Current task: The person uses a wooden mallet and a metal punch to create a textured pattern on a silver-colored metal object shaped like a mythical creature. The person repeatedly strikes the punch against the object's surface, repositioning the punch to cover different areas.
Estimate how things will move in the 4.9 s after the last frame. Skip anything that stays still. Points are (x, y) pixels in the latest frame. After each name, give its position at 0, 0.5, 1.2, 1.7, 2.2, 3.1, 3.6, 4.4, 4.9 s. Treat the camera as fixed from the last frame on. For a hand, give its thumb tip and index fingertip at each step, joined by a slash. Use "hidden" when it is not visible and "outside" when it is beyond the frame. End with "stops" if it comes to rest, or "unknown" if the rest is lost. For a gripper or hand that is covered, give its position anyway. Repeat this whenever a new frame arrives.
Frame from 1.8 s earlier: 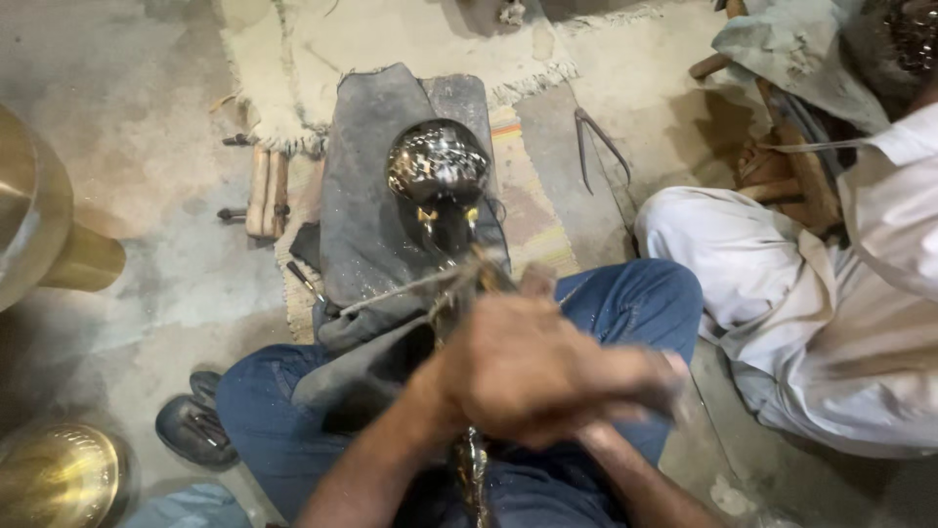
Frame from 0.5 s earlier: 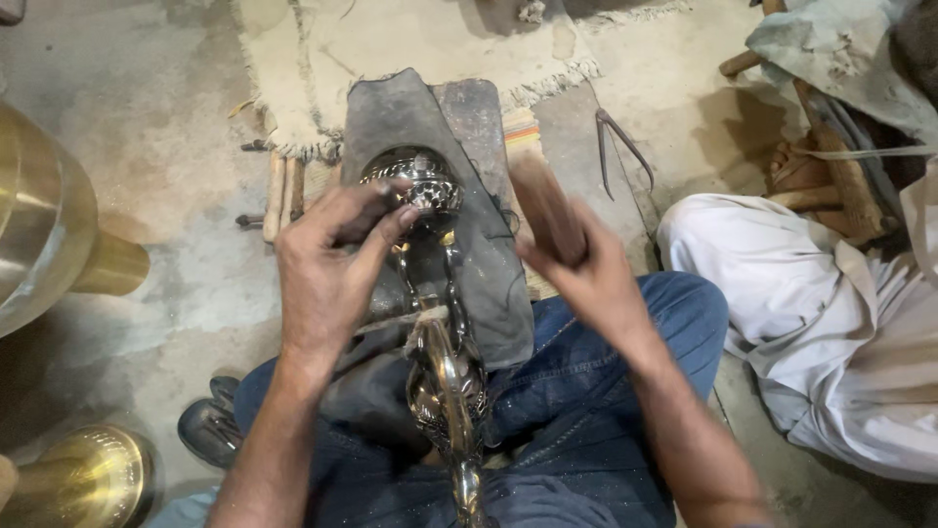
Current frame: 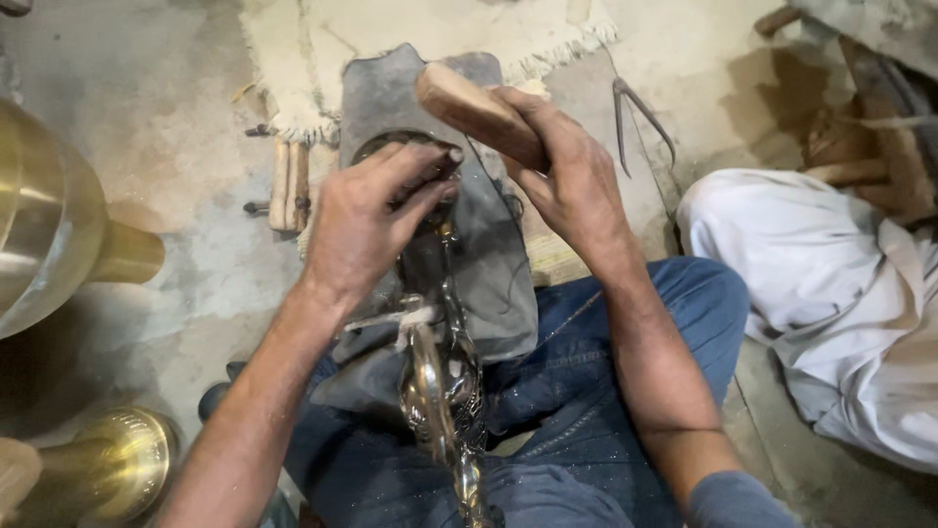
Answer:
wooden mallet stick: (495, 125) (511, 127) (543, 106) (528, 103) (527, 116) (536, 110) (512, 104) (515, 79) (495, 107)
small metal punch: (447, 160) (449, 156) (461, 156) (456, 144) (455, 140) (439, 139) (427, 137) (412, 135) (385, 147)
left hand: (448, 192)/(447, 157) (450, 183)/(449, 152) (457, 182)/(457, 146) (449, 173)/(449, 138) (451, 168)/(447, 131) (438, 169)/(432, 125) (422, 169)/(420, 129) (412, 169)/(411, 130) (400, 170)/(393, 128)
right hand: (509, 159)/(508, 89) (508, 141)/(515, 95) (528, 130)/(546, 101) (529, 130)/(545, 94) (531, 132)/(548, 97) (547, 143)/(562, 120) (540, 134)/(549, 100) (523, 124)/(535, 90) (509, 108)/(523, 83)

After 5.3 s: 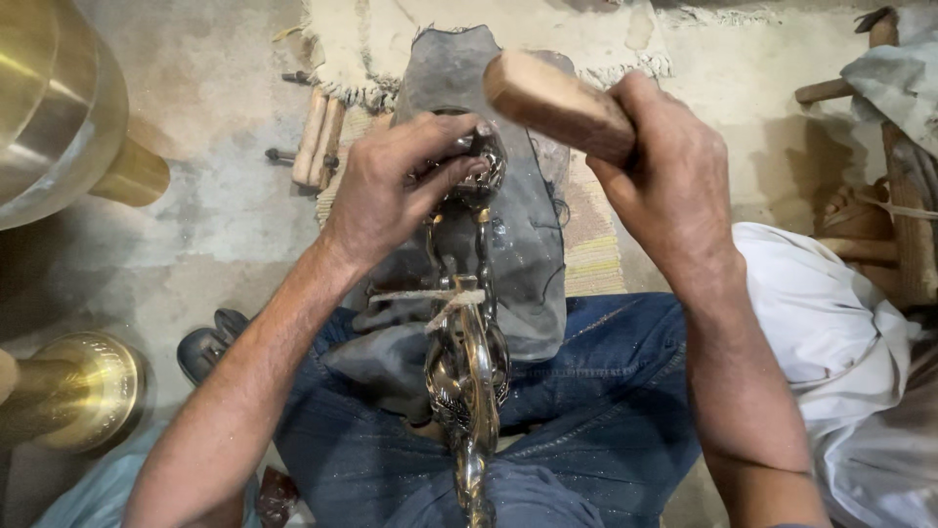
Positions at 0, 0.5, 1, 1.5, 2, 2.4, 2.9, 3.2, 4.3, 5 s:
wooden mallet stick: (583, 117) (583, 137) (580, 105) (575, 128) (558, 93) (549, 94) (537, 98) (537, 97) (506, 71) (486, 69)
small metal punch: (478, 141) (476, 139) (474, 138) (469, 138) (464, 137) (455, 139) hidden hidden (419, 133) (401, 134)
left hand: (472, 169)/(478, 130) (471, 168)/(470, 134) (464, 171)/(466, 134) (464, 170)/(464, 132) (456, 164)/(457, 129) (451, 166)/(449, 130) (445, 170)/(437, 135) (437, 166)/(430, 132) (425, 168)/(421, 134) (408, 158)/(405, 123)
right hand: (588, 142)/(614, 112) (594, 137)/(614, 115) (595, 136)/(614, 109) (594, 129)/(606, 102) (580, 118)/(596, 89) (568, 107)/(589, 86) (559, 107)/(577, 84) (551, 109)/(569, 76) (538, 86)/(540, 57) (523, 74)/(520, 45)

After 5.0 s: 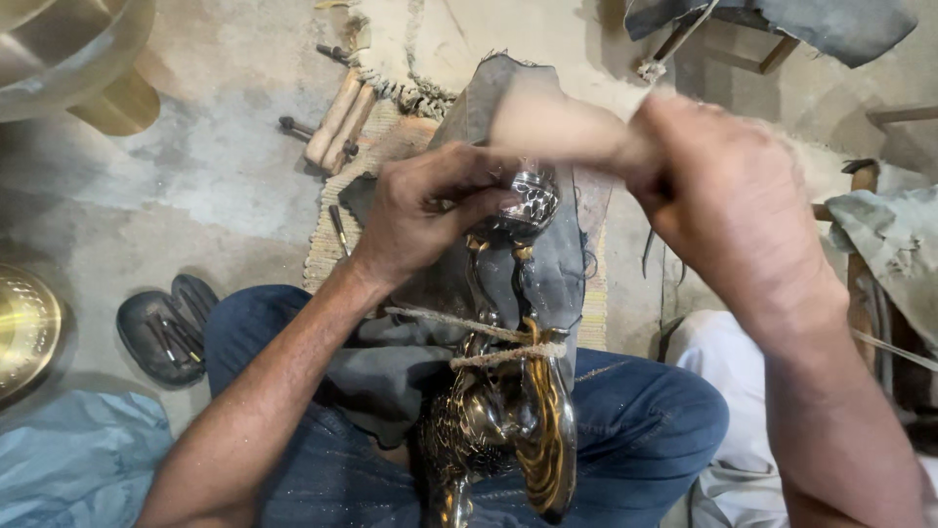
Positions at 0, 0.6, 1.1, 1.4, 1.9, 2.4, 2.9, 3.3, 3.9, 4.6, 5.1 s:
wooden mallet stick: (613, 141) (615, 118) (628, 137) (593, 104) (615, 131) (578, 106) (554, 103) (597, 264) (615, 288) (640, 313) (621, 333)
small metal punch: (503, 173) (497, 167) (485, 164) (478, 162) (471, 164) (463, 166) (455, 169) (455, 161) (465, 161) (463, 159) (458, 155)
left hand: (504, 199)/(508, 163) (496, 201)/(503, 171) (492, 194)/(496, 163) (489, 189)/(493, 154) (485, 190)/(490, 153) (479, 188)/(482, 159) (471, 187)/(472, 154) (474, 188)/(471, 145) (486, 187)/(482, 140) (489, 181)/(485, 135) (484, 176)/(477, 135)
right hand: (644, 156)/(662, 132) (630, 153)/(650, 119) (632, 142)/(643, 103) (619, 134)/(633, 94) (617, 137)/(625, 99) (606, 130)/(615, 99) (608, 132)/(606, 95) (582, 340)/(578, 301) (592, 357)/(578, 317) (574, 364)/(563, 312) (564, 337)/(561, 299)

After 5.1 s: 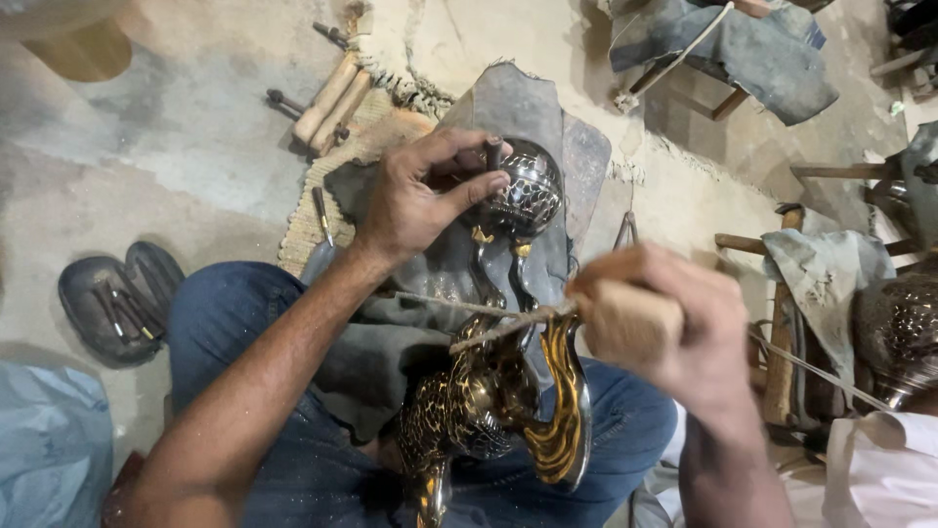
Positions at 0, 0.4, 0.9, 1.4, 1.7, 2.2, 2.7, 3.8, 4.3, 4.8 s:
wooden mallet stick: (633, 323) (654, 296) (723, 353) (717, 298) (684, 204) (699, 188) (676, 206) (667, 208) (656, 187) (657, 209)
small metal punch: (492, 153) (493, 153) (591, 186) (572, 202) (570, 197) (570, 191) (561, 196) hidden (548, 190) (542, 187)
metal horse figurine on a ball: (485, 393) (485, 393) (506, 403) stops
looped rope: (495, 317) (403, 326) stops
left hand: (515, 175)/(512, 137) (510, 178)/(511, 138) (598, 206)/(600, 174) (569, 226)/(581, 188) (565, 223)/(577, 188) (564, 217)/(575, 180) (559, 221)/(573, 184) (556, 214)/(563, 183) (549, 211)/(561, 177) (543, 214)/(548, 180)
right hand: (581, 324)/(581, 290) (590, 347)/(587, 278) (637, 376)/(659, 358) (650, 318)/(676, 287) (690, 239)/(717, 175) (686, 224)/(714, 203) (684, 223)/(715, 206) (663, 211)/(693, 188) (663, 212)/(699, 190) (677, 211)/(696, 195)

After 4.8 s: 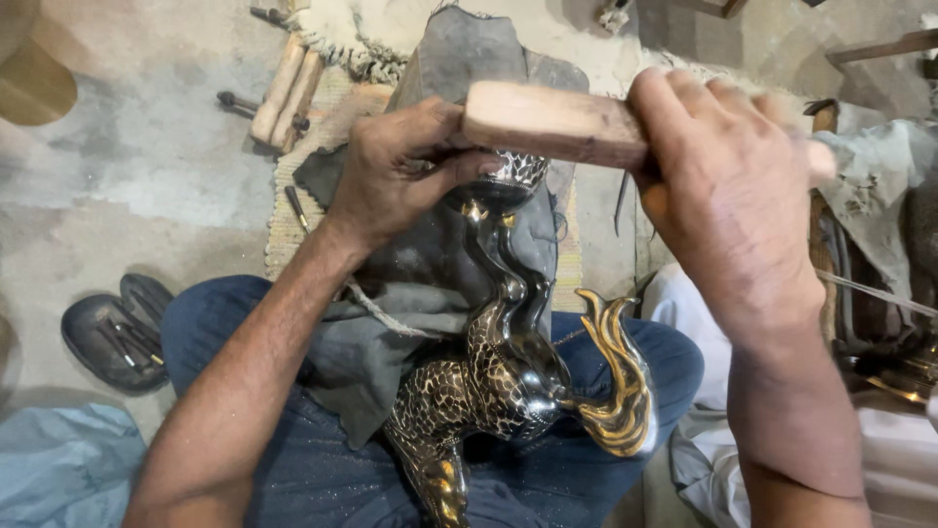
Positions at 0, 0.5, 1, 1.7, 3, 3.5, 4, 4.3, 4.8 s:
wooden mallet stick: (623, 135) (613, 118) (608, 76) (613, 114) (586, 104) (563, 73) (675, 105) (704, 383) (757, 506)
small metal punch: (485, 135) (478, 134) (472, 132) hidden hidden (439, 136) (324, 188) (325, 428) (305, 494)
metal horse figurine on a ball: (500, 381) (500, 381) (500, 381) (500, 381) (500, 381) (500, 381) (500, 381) (496, 384) (495, 401)
left hand: (492, 167)/(491, 125) (490, 161)/(492, 118) (479, 164)/(481, 122) (474, 164)/(472, 128) (452, 165)/(452, 128) (450, 164)/(450, 126) (346, 206)/(335, 179) (320, 408)/(327, 390) (405, 468)/(430, 443)
right hand: (650, 132)/(666, 108) (626, 128)/(654, 86) (627, 124)/(641, 83) (617, 105)/(637, 76) (594, 111)/(603, 70) (581, 102)/(597, 70) (612, 193)/(639, 172) (671, 443)/(635, 332) outside/(690, 403)

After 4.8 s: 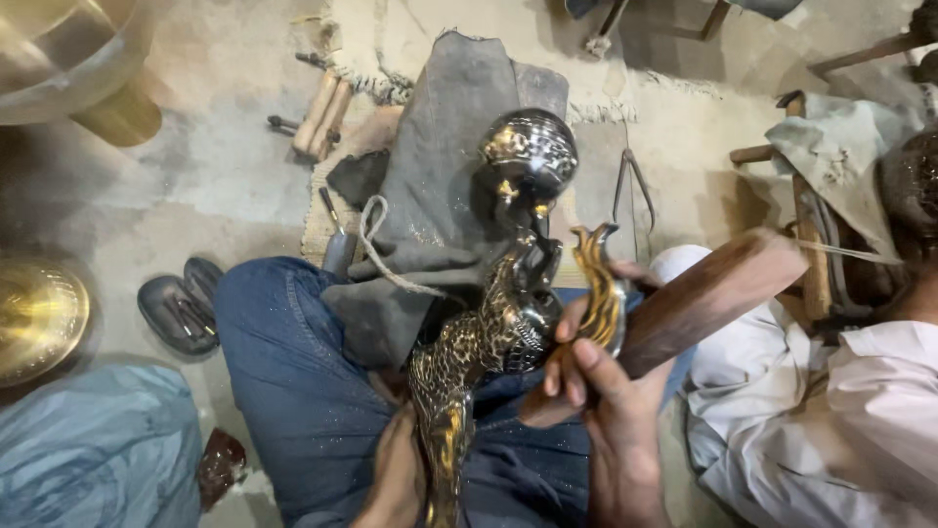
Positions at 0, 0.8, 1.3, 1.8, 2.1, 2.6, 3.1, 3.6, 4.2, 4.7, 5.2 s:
wooden mallet stick: (671, 323) (670, 347) (648, 330) (643, 322) (648, 326) (626, 314) (711, 371) (640, 395) (577, 397) (537, 421) (665, 314)
small metal punch: (326, 402) (296, 493) (439, 419) (416, 248) (326, 266) (322, 288) (412, 375) (463, 317) (463, 204) (448, 228) (612, 176)
metal horse figurine on a ball: (491, 337) (430, 367) (484, 333) (499, 332) (501, 329) (521, 326) (570, 373) (576, 379) (544, 344) (542, 356) (564, 348)
left hand: (411, 389)/(435, 378) (336, 400)/(355, 386) (439, 423)/(446, 425) (438, 258)/(435, 238) (325, 240)/(344, 231) (316, 296)/(341, 274) (403, 376)/(426, 365) (459, 307)/(477, 309) (457, 204)/(479, 213) (458, 228)/(470, 235) (610, 199)/(618, 169)
right hand: (583, 343)/(623, 263) (593, 405)/(596, 310) (640, 325)/(626, 275) (643, 297)/(616, 280) (641, 306)/(620, 286) (634, 278)/(610, 276) (660, 361)/(663, 351) (599, 418)/(603, 389) (556, 433)/(559, 397) (535, 457)/(535, 417) (647, 349)/(682, 315)

